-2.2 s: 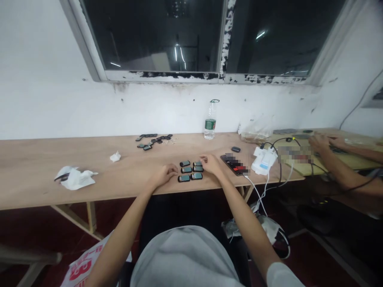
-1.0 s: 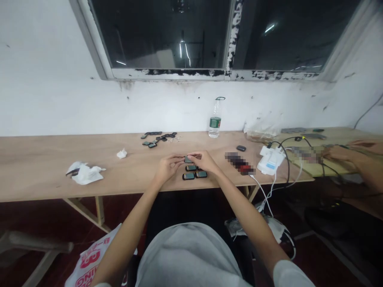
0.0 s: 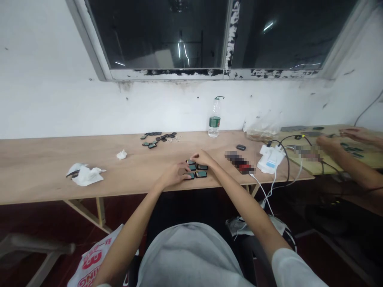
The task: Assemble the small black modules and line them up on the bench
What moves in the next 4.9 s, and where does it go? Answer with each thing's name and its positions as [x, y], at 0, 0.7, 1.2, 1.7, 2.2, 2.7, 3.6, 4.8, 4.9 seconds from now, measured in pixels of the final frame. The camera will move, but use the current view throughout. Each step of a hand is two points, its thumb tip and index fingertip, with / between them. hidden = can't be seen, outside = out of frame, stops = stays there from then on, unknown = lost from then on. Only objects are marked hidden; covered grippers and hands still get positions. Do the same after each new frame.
left hand: [191, 177]/[191, 173] [192, 173]/[192, 173] [190, 172]/[190, 171] [190, 172]/[190, 170] [175, 164]/[173, 168] [176, 167]/[176, 170] [190, 171]/[190, 173] [191, 174]/[196, 170] [189, 172]/[194, 169]
right hand: [190, 160]/[190, 161] [198, 174]/[195, 163] [199, 164]/[194, 162] [203, 166]/[198, 169] [210, 163]/[212, 167] [201, 173]/[201, 172] [201, 173]/[200, 172] [198, 170]/[195, 170] [198, 169]/[196, 170]

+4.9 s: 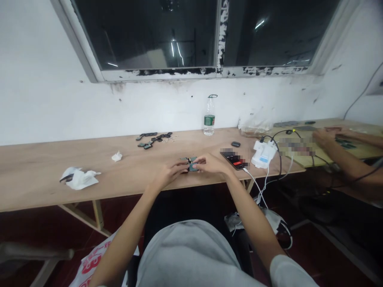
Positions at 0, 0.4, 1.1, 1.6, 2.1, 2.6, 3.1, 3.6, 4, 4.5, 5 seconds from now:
small black module: [194, 163] [194, 163] [195, 163] [195, 163] [191, 159] [186, 164] [186, 166] [186, 164] [185, 162] [185, 161] [195, 161]
left hand: [184, 171]/[189, 167] [171, 164]/[173, 164] [172, 170]/[174, 168] [172, 170]/[172, 168] [173, 163]/[176, 160] [182, 169]/[185, 161] [181, 170]/[184, 162] [180, 169]/[186, 161] [179, 167]/[184, 163] [177, 166]/[181, 163] [168, 167]/[168, 164]
right hand: [193, 168]/[191, 168] [199, 168]/[199, 166] [196, 162]/[199, 165] [198, 163]/[199, 163] [196, 158]/[193, 155] [188, 163]/[186, 160] [188, 164]/[186, 161] [187, 163]/[187, 160] [186, 161]/[188, 158] [186, 161]/[186, 158] [199, 160]/[197, 158]

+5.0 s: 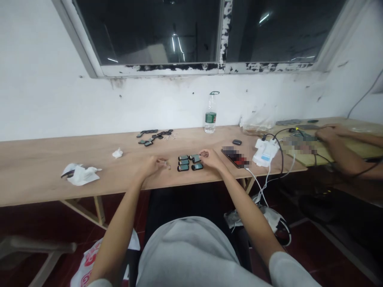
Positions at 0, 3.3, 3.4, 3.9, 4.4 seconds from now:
left hand: [169, 164]/[169, 161] [181, 167]/[181, 160] [182, 165]/[183, 159] [184, 161]/[182, 164] [187, 164]/[190, 161]
right hand: [200, 157]/[198, 156] [201, 150]/[197, 149] [197, 154]/[194, 153] [197, 153]/[199, 152] [192, 158]/[190, 155]

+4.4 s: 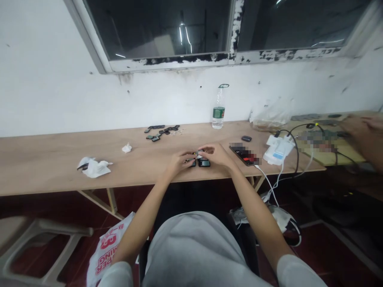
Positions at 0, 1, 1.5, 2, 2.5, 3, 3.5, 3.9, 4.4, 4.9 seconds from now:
small black module: [200, 154] [193, 155] [205, 152] hidden hidden hidden hidden hidden hidden hidden
left hand: [194, 160]/[197, 157] [187, 159]/[189, 156] [177, 160]/[176, 157] [177, 164]/[177, 160] [179, 159]/[180, 156] [188, 159]/[192, 156] [188, 163]/[191, 161] [186, 165]/[189, 161] [187, 163]/[190, 159] [177, 161]/[177, 160]
right hand: [199, 154]/[197, 151] [192, 155]/[192, 153] [207, 150]/[207, 151] unknown

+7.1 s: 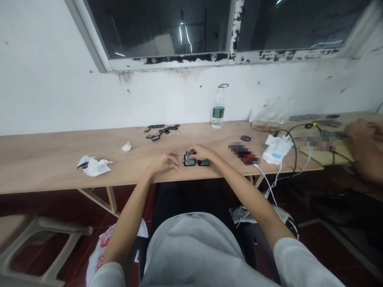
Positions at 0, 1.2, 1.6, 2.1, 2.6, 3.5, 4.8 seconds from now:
small black module: [190, 156] [199, 156] [197, 155] [192, 159] [192, 159] [194, 155] [190, 157]
left hand: [180, 168]/[178, 167] [182, 164]/[184, 162] [183, 163]/[185, 161] [188, 160]/[190, 158] [187, 163]/[190, 160] [172, 156]/[174, 154] [184, 163]/[185, 163]
right hand: [190, 158]/[187, 157] [199, 153]/[197, 153] [198, 152]/[197, 153] [192, 159]/[191, 155] [192, 159]/[190, 155] [195, 152]/[194, 151] [192, 165]/[192, 161]

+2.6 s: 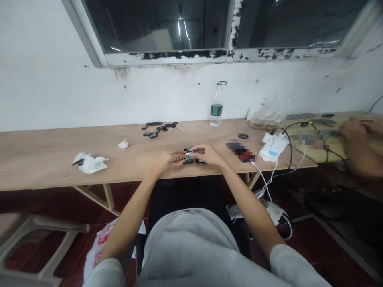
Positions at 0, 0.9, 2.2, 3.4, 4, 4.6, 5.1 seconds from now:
left hand: [184, 160]/[188, 158] [170, 153]/[171, 152] [182, 160]/[182, 161] [183, 159]/[185, 156] [177, 153]/[178, 151] [170, 160]/[168, 161] [171, 162]/[172, 158]
right hand: [190, 156]/[188, 152] [193, 150]/[191, 149] [190, 162]/[189, 159] [189, 154]/[192, 151] [190, 155]/[191, 152] [191, 158]/[191, 158] [202, 153]/[198, 151]

